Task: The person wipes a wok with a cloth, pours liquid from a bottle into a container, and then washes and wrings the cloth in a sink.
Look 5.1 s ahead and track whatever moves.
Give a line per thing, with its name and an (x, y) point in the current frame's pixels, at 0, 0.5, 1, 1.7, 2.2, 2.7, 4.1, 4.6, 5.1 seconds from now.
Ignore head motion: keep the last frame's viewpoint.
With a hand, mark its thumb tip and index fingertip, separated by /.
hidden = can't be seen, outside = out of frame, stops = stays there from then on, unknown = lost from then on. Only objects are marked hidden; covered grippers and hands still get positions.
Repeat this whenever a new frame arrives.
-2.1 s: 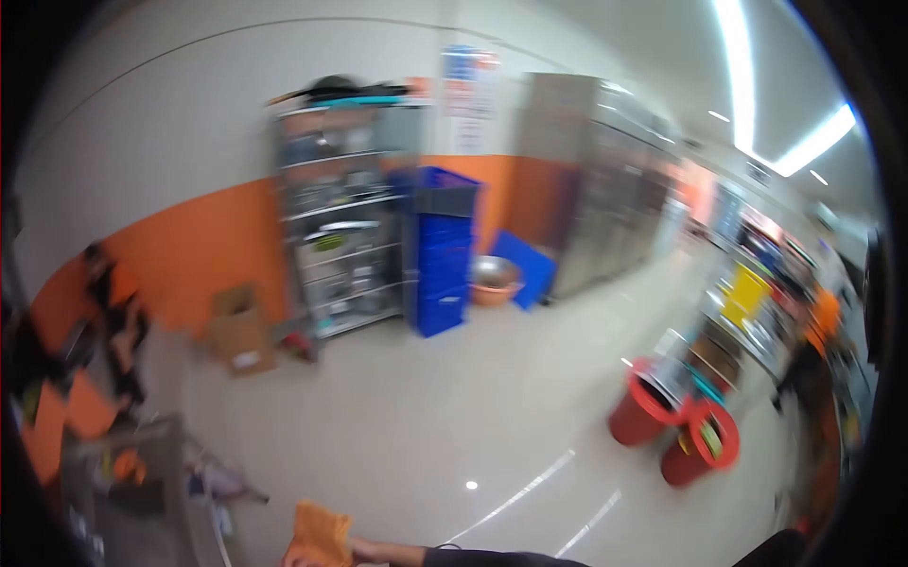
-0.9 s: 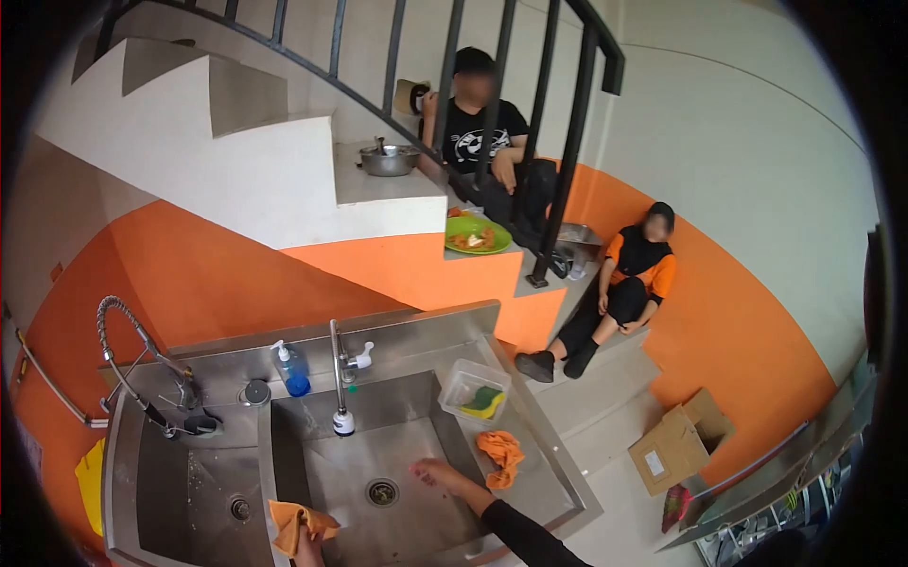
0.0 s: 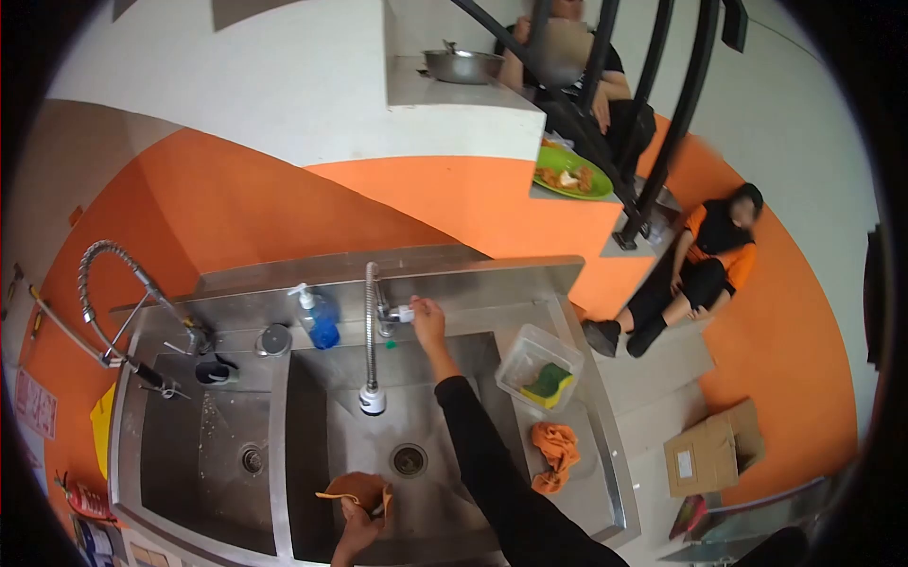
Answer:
orange cloth: (357, 493) (412, 466) (411, 429) (392, 445) (373, 437) (346, 433) (405, 471) (374, 462) (387, 466)
left hand: (384, 515)/(362, 493) (392, 443)/(394, 434) (366, 429)/(372, 418) (373, 435)/(369, 427) (347, 415)/(350, 411) (324, 432)/(320, 410) (394, 433)/(401, 433) (373, 430)/(381, 434) (381, 433)/(394, 438)
right hand: (410, 302)/(416, 300) (372, 427)/(369, 423) (374, 421)/(376, 414) (378, 428)/(379, 423) (394, 410)/(391, 408) (382, 419)/(382, 424) (408, 436)/(401, 446) (379, 436)/(383, 439) (391, 426)/(394, 430)

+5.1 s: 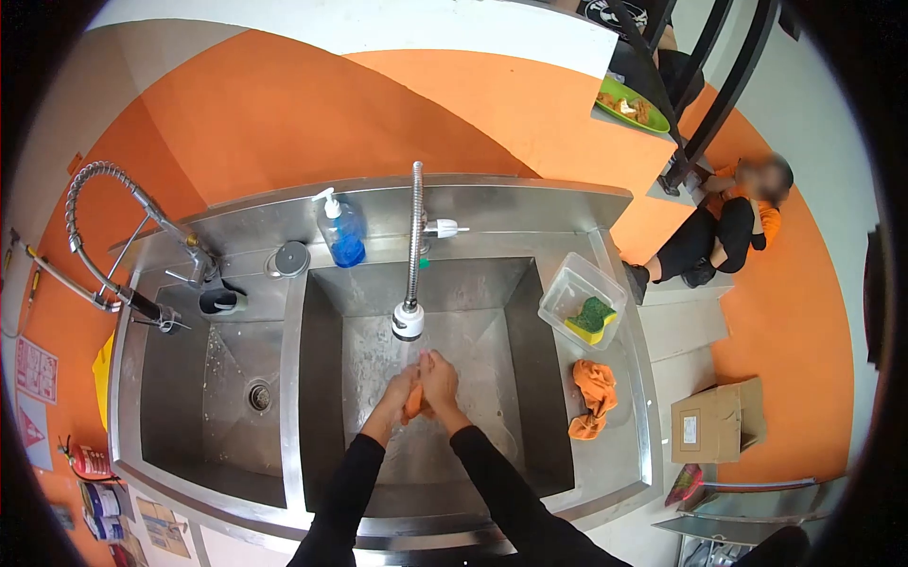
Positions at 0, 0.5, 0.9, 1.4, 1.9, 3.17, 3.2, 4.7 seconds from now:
orange cloth: (414, 401) (415, 369) (411, 379) (396, 359) (432, 380) (402, 390) (401, 390) (410, 375)
left hand: (409, 363)/(422, 369) (404, 375)/(405, 372) (383, 356)/(381, 359) (406, 376)/(403, 351) (441, 388)/(434, 362) (416, 388)/(405, 387) (415, 387)/(404, 385) (410, 389)/(404, 361)
right hand: (421, 356)/(423, 360) (435, 340)/(439, 345) (415, 357)/(423, 359) (403, 357)/(398, 352) (444, 365)/(429, 373) (391, 417)/(398, 406) (391, 417)/(397, 407) (438, 354)/(420, 352)

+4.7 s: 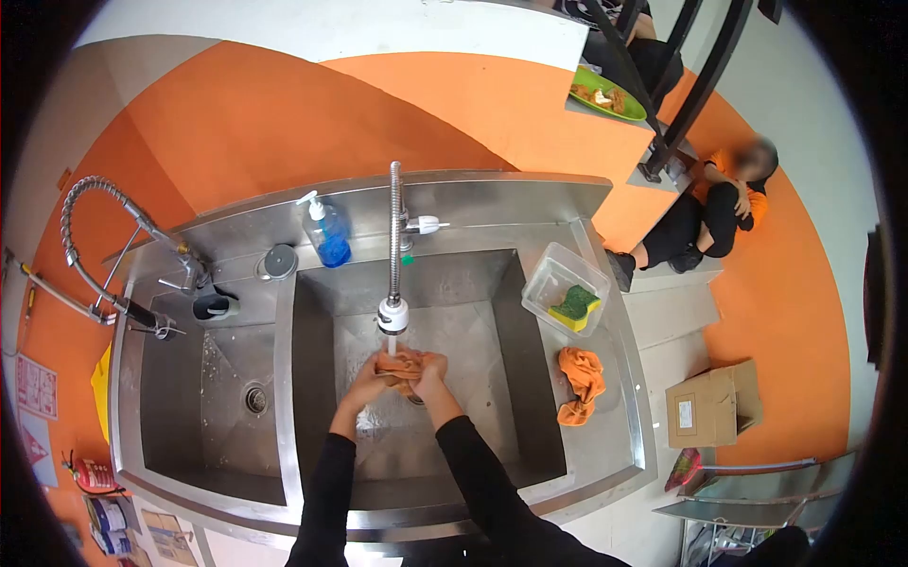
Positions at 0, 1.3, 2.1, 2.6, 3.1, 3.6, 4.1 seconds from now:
orange cloth: (399, 369) (394, 407) (402, 448) (402, 428) (404, 448) (399, 433) hidden
left hand: (399, 382)/(393, 355) (392, 378)/(395, 365) (395, 410)/(400, 408) (409, 414)/(403, 414) (380, 403)/(410, 415) (414, 425)/(399, 427) (395, 415)/(394, 419)
right hand: (426, 347)/(408, 347) (384, 397)/(376, 401) (395, 431)/(387, 441) (391, 432)/(399, 431) (412, 439)/(396, 448) (386, 456)/(396, 462) (390, 439)/(400, 430)

